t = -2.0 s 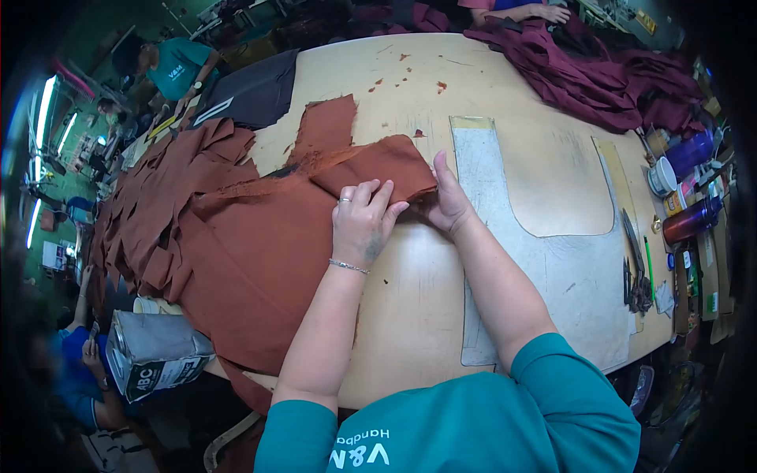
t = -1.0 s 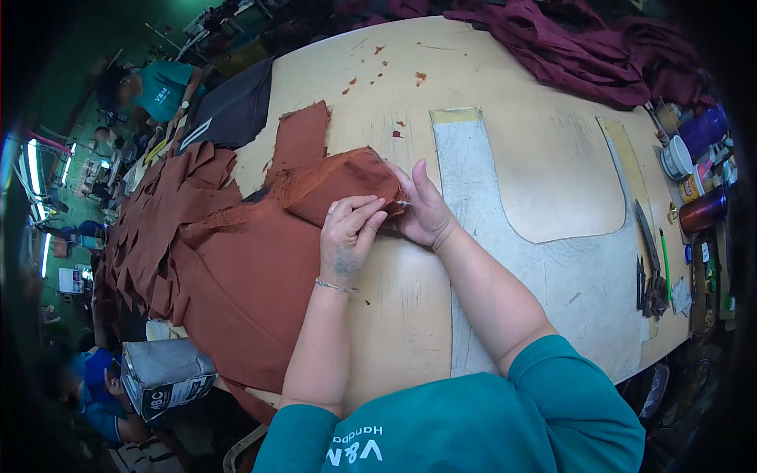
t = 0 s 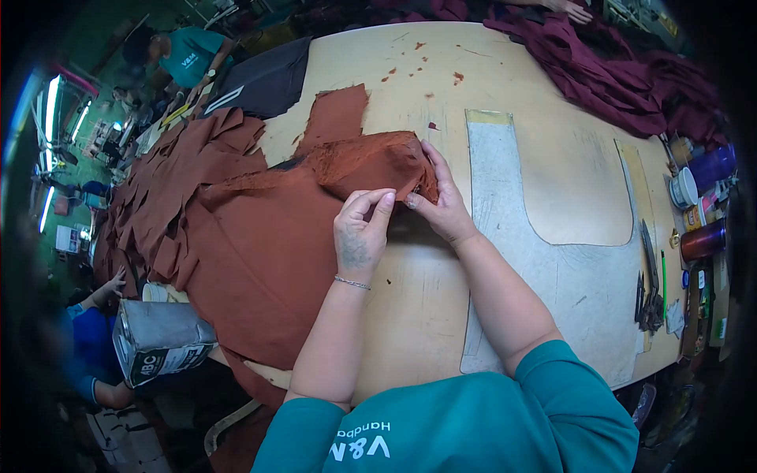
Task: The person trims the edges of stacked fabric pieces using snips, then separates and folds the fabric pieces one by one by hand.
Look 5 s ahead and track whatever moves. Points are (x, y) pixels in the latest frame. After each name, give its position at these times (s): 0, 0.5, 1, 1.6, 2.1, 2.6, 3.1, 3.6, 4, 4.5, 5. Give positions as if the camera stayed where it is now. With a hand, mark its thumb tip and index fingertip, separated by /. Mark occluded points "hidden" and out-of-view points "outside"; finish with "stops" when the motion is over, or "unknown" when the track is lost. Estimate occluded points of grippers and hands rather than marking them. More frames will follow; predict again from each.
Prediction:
stack of rust-brown fabric pieces: (296, 215) (267, 246) (254, 250) (270, 255) (280, 251) (286, 248) (285, 241) (286, 244) (287, 238) (326, 201) (322, 197)
rust-brown fabric piece: (282, 242) (273, 248) (280, 246) (284, 248) (279, 241) (275, 245) (266, 245) (261, 241) (279, 247) (290, 261) (244, 342)
left hand: (388, 197)/(390, 193) (369, 217)/(367, 212) (352, 222)/(350, 220) (365, 228)/(358, 231) (392, 234)/(380, 236) (385, 237)/(378, 233) (380, 217)/(380, 212) (385, 208)/(383, 205) (393, 225)/(389, 224) (190, 280)/(197, 277) (133, 394)/(125, 380)
right hand: (404, 194)/(423, 142) (365, 191)/(378, 153) (344, 229)/(366, 153) (408, 215)/(412, 209) (472, 239)/(476, 237) (574, 463)/(585, 459) (382, 262)/(399, 239) (495, 393)/(508, 379) (418, 220)/(428, 181) (426, 184)/(430, 175) (419, 183)/(425, 175)

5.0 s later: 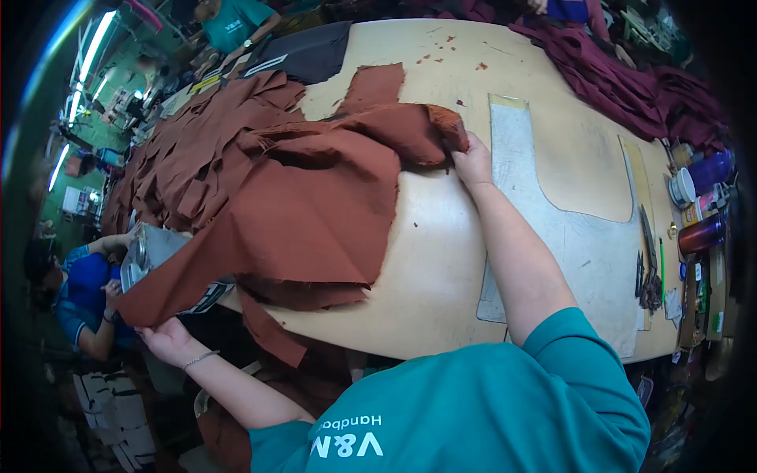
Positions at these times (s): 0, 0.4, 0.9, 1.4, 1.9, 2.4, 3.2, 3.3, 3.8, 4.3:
stack of rust-brown fabric pieces: (361, 148) (362, 144) (359, 149) (334, 169) (298, 191) (303, 185) (308, 185) (308, 185) (353, 147) (363, 142)
rust-brown fabric piece: hidden hidden hidden hidden hidden hidden (304, 213) (305, 213) (316, 195) (291, 222)
left hand: (133, 319)/(128, 305) (152, 357)/(146, 348) (202, 360)/(199, 356) (365, 249)/(355, 228) (398, 191)/(389, 179) (398, 190)/(394, 180) (400, 188)/(396, 190) (400, 189)/(397, 190) (313, 205)/(315, 203) (127, 347)/(123, 330)
right hand: (448, 144)/(453, 139) (449, 144)/(454, 137) (447, 144)/(453, 140) (426, 158)/(444, 141) (399, 209)/(408, 162) (411, 199)/(410, 162) (418, 191)/(413, 159) (413, 191)/(417, 155) (465, 138)/(461, 123) (460, 134)/(465, 126)

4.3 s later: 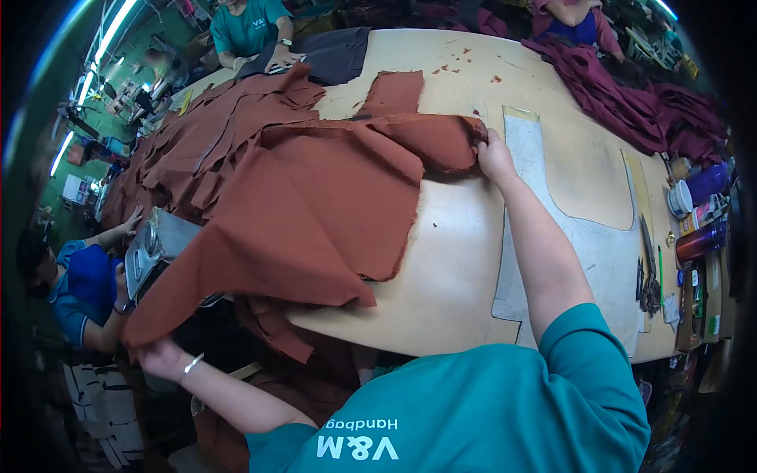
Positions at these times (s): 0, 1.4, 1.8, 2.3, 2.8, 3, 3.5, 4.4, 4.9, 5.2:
stack of rust-brown fabric pieces: (384, 144) (336, 180) (341, 175) (338, 176) (337, 178) (337, 180) (338, 177) (346, 177) (393, 142) (392, 144)
rust-brown fabric piece: hidden hidden hidden hidden hidden hidden hidden (326, 202) (329, 192) (301, 210)
left hand: (129, 337)/(125, 318) (428, 196)/(423, 194) (421, 182)/(417, 186) (424, 162)/(422, 174) (413, 173)/(410, 188) (414, 174)/(406, 191) (422, 178)/(413, 179) (448, 213)/(453, 205) (215, 198)/(222, 207) (94, 331)/(107, 332)
right hand: (478, 141)/(482, 135) (446, 154)/(429, 169) (447, 163)/(431, 171) (437, 184)/(441, 163) (424, 203)/(430, 174) (429, 212)/(438, 174) (434, 212)/(447, 169) (441, 189)/(456, 161) (471, 138)/(476, 133) (470, 133)/(470, 129)

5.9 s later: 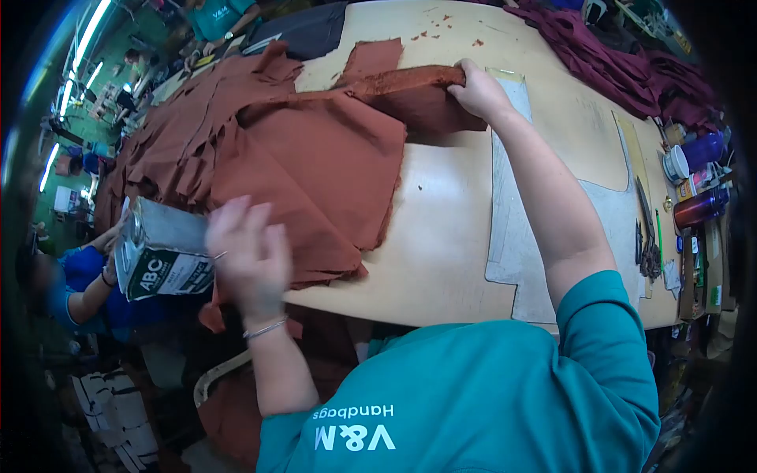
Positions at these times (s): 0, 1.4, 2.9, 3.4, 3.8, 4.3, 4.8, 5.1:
stack of rust-brown fabric pieces: (343, 154) (338, 139) (321, 145) (327, 141) (367, 110) (360, 111) (332, 112) (332, 112)
rust-brown fabric piece: hidden hidden (302, 174) (312, 167) (290, 178) (284, 194) (291, 166) (293, 169)
left hand: (278, 228)/(263, 206) (447, 178)/(432, 155) (402, 147)/(399, 144) (400, 146)/(403, 145) (107, 258)/(101, 227) (157, 237)/(154, 232) (352, 138)/(356, 153) (387, 175)/(374, 169)
right hand: (452, 86)/(460, 71) (422, 129)/(430, 121) (444, 124)/(419, 128) (433, 114)/(438, 119) (446, 77)/(454, 76) (434, 68)/(452, 61) (398, 167)/(397, 158) (392, 188)/(396, 178)

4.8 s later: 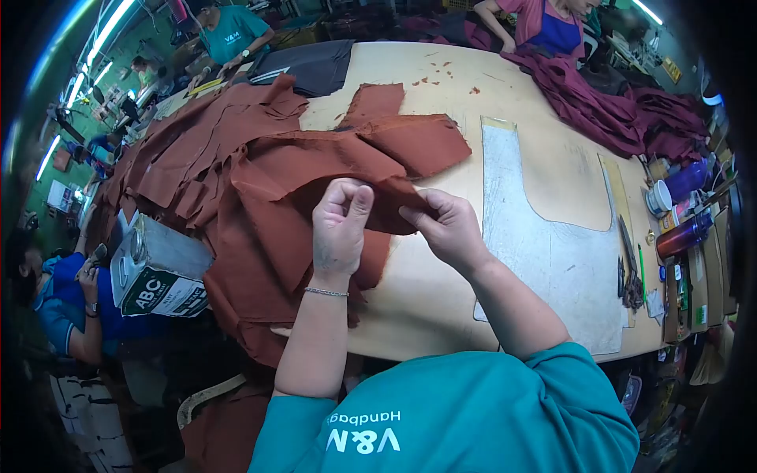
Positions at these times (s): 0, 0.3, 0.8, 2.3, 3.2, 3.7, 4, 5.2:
stack of rust-brown fabric pieces: (349, 162) (349, 162) (349, 162) (335, 182) (332, 183) (337, 186) (330, 189) (328, 180)
rust-brown fabric piece: (302, 207) (305, 210) (298, 233) (309, 215) hidden hidden hidden hidden
left hand: (365, 189)/(366, 202) (397, 225)/(383, 218) (251, 287)/(242, 281) (439, 203)/(433, 178) (425, 213)/(426, 209) (300, 438)/(303, 423) (392, 275)/(381, 263) (394, 188)/(394, 189)
right hand: (402, 216)/(401, 207) (396, 235)/(401, 227) (403, 255)/(403, 223) (439, 140)/(420, 158) (430, 144)/(415, 159) (428, 143)/(414, 159) (422, 155)/(412, 170) (415, 189)/(422, 161)

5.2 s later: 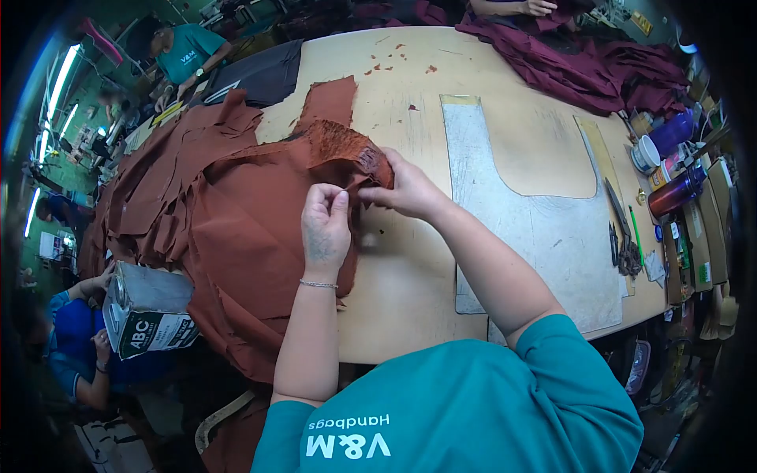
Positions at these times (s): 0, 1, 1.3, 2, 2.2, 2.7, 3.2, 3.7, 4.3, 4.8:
stack of rust-brown fabric pieces: (274, 199) (302, 196) (302, 196) (302, 196) (302, 196) (302, 196) (302, 196) (277, 203) (312, 189) (316, 185)
rust-brown fabric piece: (270, 219) (266, 201) (263, 209) (259, 234) (261, 236) (263, 245) (247, 254) (226, 259) hidden hidden
rust-brown fabric piece: hidden hidden hidden hidden hidden hidden hidden (282, 187) (271, 230) (259, 252)
left hand: (343, 194)/(344, 195) (297, 222)/(295, 216) (136, 269)/(132, 232) (119, 385)/(118, 390) (232, 312)/(170, 289) (119, 344)/(121, 339) (138, 362)/(135, 362) (366, 200)/(344, 163) (181, 259)/(184, 256) (132, 360)/(148, 361)
right hand: (367, 191)/(373, 158) (330, 213)/(310, 165) (400, 102)/(407, 105) (419, 93)/(428, 96) (289, 116)/(284, 108) (348, 191)/(335, 164) (357, 185)/(347, 161) (376, 200)/(359, 172) (391, 172)/(395, 155) (408, 143)/(415, 127)

